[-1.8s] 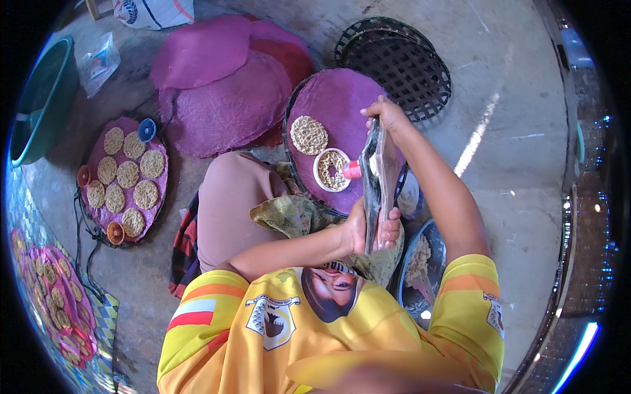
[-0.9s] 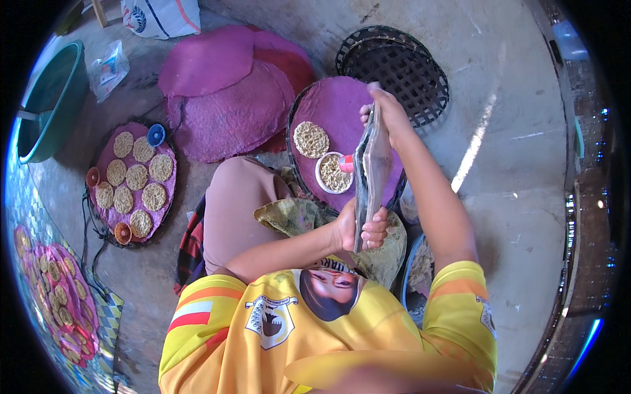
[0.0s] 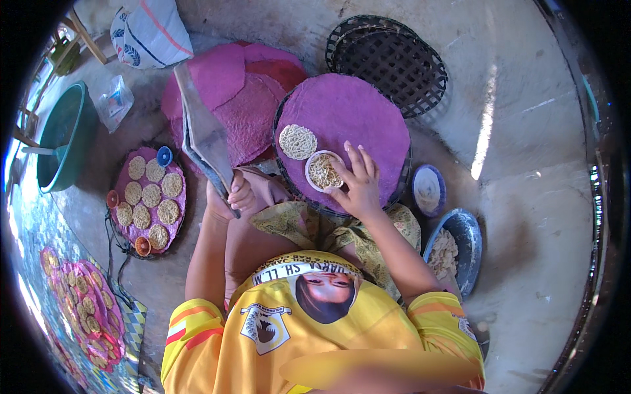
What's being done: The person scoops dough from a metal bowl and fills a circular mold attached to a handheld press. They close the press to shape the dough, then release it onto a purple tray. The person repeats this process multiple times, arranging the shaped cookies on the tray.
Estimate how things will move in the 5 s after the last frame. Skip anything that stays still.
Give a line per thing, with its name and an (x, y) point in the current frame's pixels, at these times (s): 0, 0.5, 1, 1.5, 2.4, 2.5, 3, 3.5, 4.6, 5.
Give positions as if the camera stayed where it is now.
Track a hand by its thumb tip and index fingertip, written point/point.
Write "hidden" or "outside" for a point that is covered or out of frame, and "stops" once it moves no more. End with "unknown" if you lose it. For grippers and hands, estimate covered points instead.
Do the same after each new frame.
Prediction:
dark press barrel with handles and red can nozzle: (200, 161) (199, 165) (199, 164) (200, 166) (200, 164) (200, 165) (233, 157) (415, 249) (429, 234) (378, 134)
wooden press plunger with white piston: (206, 133) (204, 145) (203, 143) (205, 146) (207, 143) (206, 144) (252, 135) (424, 256) (434, 244) (398, 136)
white ring mold: (324, 170) (324, 170) (324, 170) (324, 170) (325, 173) (328, 174) (357, 185) (298, 151) stops
left hand: (221, 167)/(230, 191) (218, 175)/(224, 191) (217, 174)/(224, 191) (217, 176)/(224, 193) (219, 175)/(226, 191) (220, 175)/(227, 191) (251, 170)/(260, 207) (353, 234)/(360, 242) (365, 170)/(376, 139) (384, 147)/(384, 123)
right hand: (328, 186)/(334, 163) (332, 216)/(342, 183) (326, 219)/(335, 188) (327, 221)/(331, 190) (320, 198)/(349, 146) (322, 200)/(352, 147) (345, 207)/(380, 165) (463, 238)/(453, 215) (460, 219)/(457, 207) (416, 175)/(417, 156)

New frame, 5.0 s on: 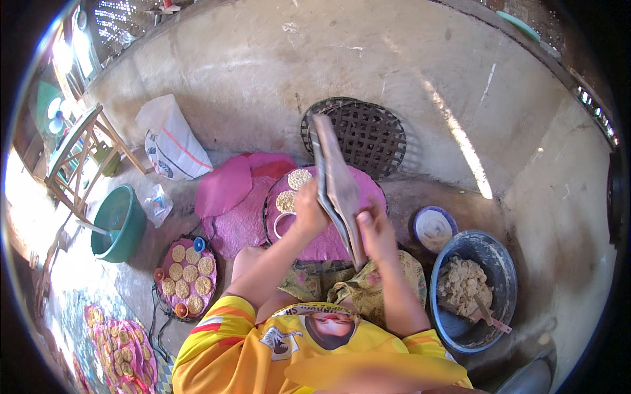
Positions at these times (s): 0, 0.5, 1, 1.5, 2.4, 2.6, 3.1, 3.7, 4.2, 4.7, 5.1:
dark press barrel with handles and red can nozzle: (323, 192) (330, 244) (313, 186) (388, 211) (385, 228) (391, 223) (358, 210) (326, 215) (325, 213) (318, 198) (286, 185)
wooden press plunger with white piston: (341, 187) (342, 207) (391, 229) (415, 264) (410, 265) (408, 271) (355, 261) (295, 240) (295, 241) (290, 230) (286, 227)
wooden dough stick: (483, 310) (483, 310) (483, 310) (480, 317) (475, 326) (480, 304) (414, 196) (415, 217) (420, 220) (413, 215) (378, 184)
left hand: (337, 200)/(328, 182) (338, 239)/(349, 211) (344, 188)/(346, 170) (409, 234)/(414, 218) (405, 254)/(410, 230) (410, 248)/(416, 228) (401, 221)/(407, 199) (331, 175)/(346, 181) (323, 177)/(336, 176) (307, 165)/(321, 165) (301, 164)/(312, 158)
right hand: (360, 210)/(369, 197) (354, 251)/(372, 234) (410, 241)/(382, 262) (472, 291)/(479, 290) (469, 298)/(474, 314) (479, 300)/(477, 312) (421, 240)/(426, 218) (370, 220)/(376, 214) (384, 228)/(385, 217) (388, 218)/(389, 207) (395, 197)/(393, 194)

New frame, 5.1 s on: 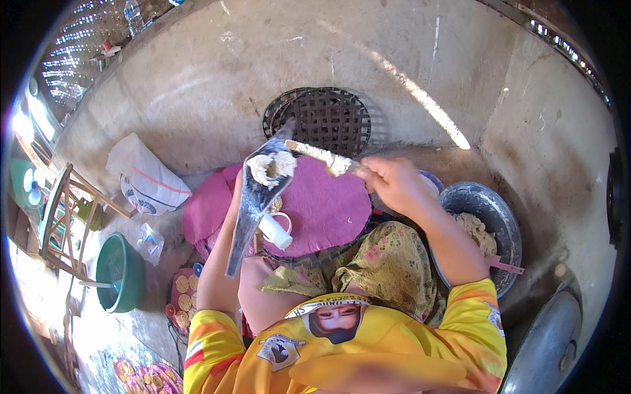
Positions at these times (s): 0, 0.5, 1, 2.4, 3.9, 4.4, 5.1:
dark press barrel with handles and red can nozzle: (259, 189) (269, 180) (281, 166) (305, 216) (281, 217) (294, 221) (297, 213)
wooden press plunger with white piston: (270, 230) (282, 231) (318, 233) (321, 235) (288, 196) (300, 205) (300, 192)
wooden dough stick: (340, 164) (345, 187) (477, 230) hidden hidden hidden hidden
left hand: (268, 165)/(277, 156) (297, 179)/(296, 161) (292, 180)/(308, 178) (310, 241)/(310, 225) (282, 227)/(305, 221) (300, 230)/(320, 233) (304, 217)/(315, 232)
right hand: (365, 171)/(363, 169) (365, 196)/(367, 204) (479, 229)/(482, 228) (300, 201)/(294, 162) (248, 160)/(265, 176) (262, 170)/(279, 181) (263, 144)/(277, 145)

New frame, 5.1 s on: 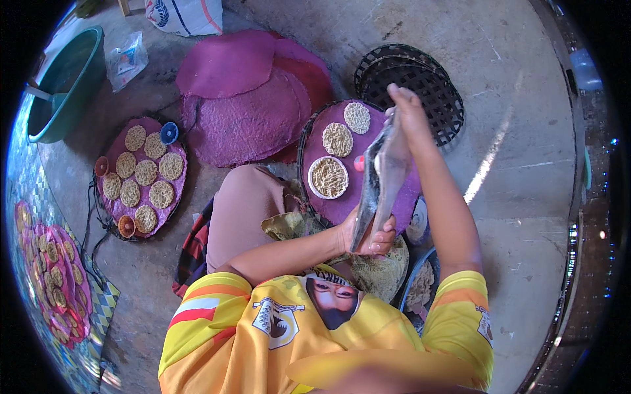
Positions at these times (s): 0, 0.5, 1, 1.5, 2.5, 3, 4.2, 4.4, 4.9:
dark press barrel with handles and red can nozzle: (369, 182) (219, 140) (202, 156) (207, 158) (209, 149) (311, 148) (399, 216) (398, 243) (418, 205)
wooden press plunger with white piston: (392, 169) (239, 107) (210, 132) (215, 127) (225, 128) (338, 153) (423, 201) (419, 211) (444, 236)
white ring mold: (328, 177) (328, 177) (328, 177) (328, 177) (347, 183) (351, 200) stops
left hand: (377, 195)/(386, 228) (238, 157)/(276, 145) (213, 165)/(233, 154) (216, 164)/(239, 154) (221, 162)/(247, 155) (296, 179)/(338, 214) (410, 211)/(429, 189) (405, 245)/(432, 220) (416, 210)/(417, 202)
right hand: (396, 85)/(393, 93) (328, 213)/(352, 183) (317, 214)/(338, 183) (311, 213)/(324, 185) (330, 202)/(382, 165) (367, 213)/(393, 186) (418, 238)/(435, 221) (405, 253)/(416, 235) (438, 252)/(420, 245)

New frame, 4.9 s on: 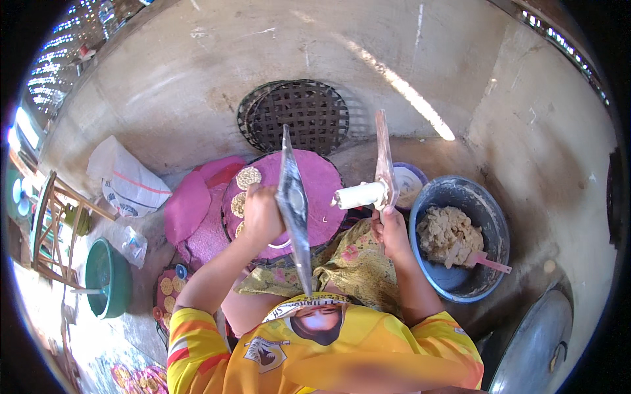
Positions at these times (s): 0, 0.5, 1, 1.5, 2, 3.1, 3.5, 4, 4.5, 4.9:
dark press barrel with handles and red can nozzle: (293, 199) (291, 170) (188, 222) (160, 254) (167, 254) (228, 204) (271, 199) (276, 195) (266, 182) (285, 220)
wooden press plunger with white piston: (378, 187) (346, 230) (244, 256) (205, 273) (209, 272) (296, 258) (331, 250) (331, 251) (282, 234) (216, 238)
wooden dough stick: (453, 254) (453, 254) (453, 254) (453, 254) (453, 254) (484, 260) (479, 271) (465, 260) (465, 221) (352, 175)
left hand: (295, 203)/(291, 197) (319, 173)/(324, 165) (197, 251)/(204, 214) (173, 276)/(169, 254) (180, 267)/(176, 248) (232, 254)/(245, 218) (280, 236)/(291, 209) (290, 236)/(296, 203) (297, 199)/(294, 161) (286, 215)/(276, 198)
right hand: (380, 207)/(367, 216) (380, 241)/(373, 235) (369, 212)/(368, 207) (368, 232)/(360, 226) (361, 215)/(358, 214) (477, 251)/(477, 252) (478, 264)/(480, 264) (462, 262)/(466, 260) (476, 238)/(471, 238) (342, 193)/(347, 181)

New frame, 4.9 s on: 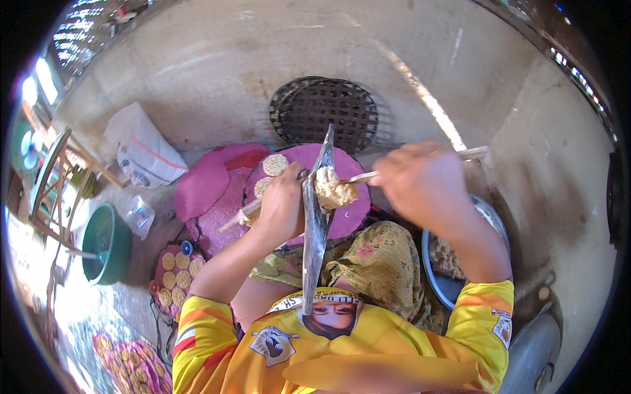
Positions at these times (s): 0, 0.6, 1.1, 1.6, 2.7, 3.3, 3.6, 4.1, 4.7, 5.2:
dark press barrel with handles and red can nozzle: (317, 207) (261, 215) (270, 218) (266, 216) (276, 226) (255, 218) (207, 211) (187, 233) (182, 246) (187, 251)
wooden press plunger with white piston: (245, 215) (260, 262) (275, 266) hidden (264, 264) (269, 260) (243, 251) (224, 257) (221, 263) (223, 265)
wooden dough stick: (414, 165) (338, 166) (352, 190) (255, 192) (343, 190) (312, 208) (395, 222) (448, 268) stops
left hand: (320, 202)/(312, 184) (281, 210)/(280, 191) (270, 195)/(282, 190) (262, 195)/(256, 183) (259, 198)/(270, 192) (251, 193)/(261, 185) (215, 205)/(216, 189) (209, 231)/(197, 215) (208, 242)/(196, 228) (209, 243)/(199, 230)
right hand: (384, 186)/(390, 176) (346, 173)/(343, 164) (341, 206)/(337, 199) (306, 219)/(287, 201) (308, 223)/(302, 211) (324, 212)/(320, 206) (420, 225)/(418, 221) (336, 277)/(334, 278) (312, 270)/(309, 268) (322, 223)/(317, 216)

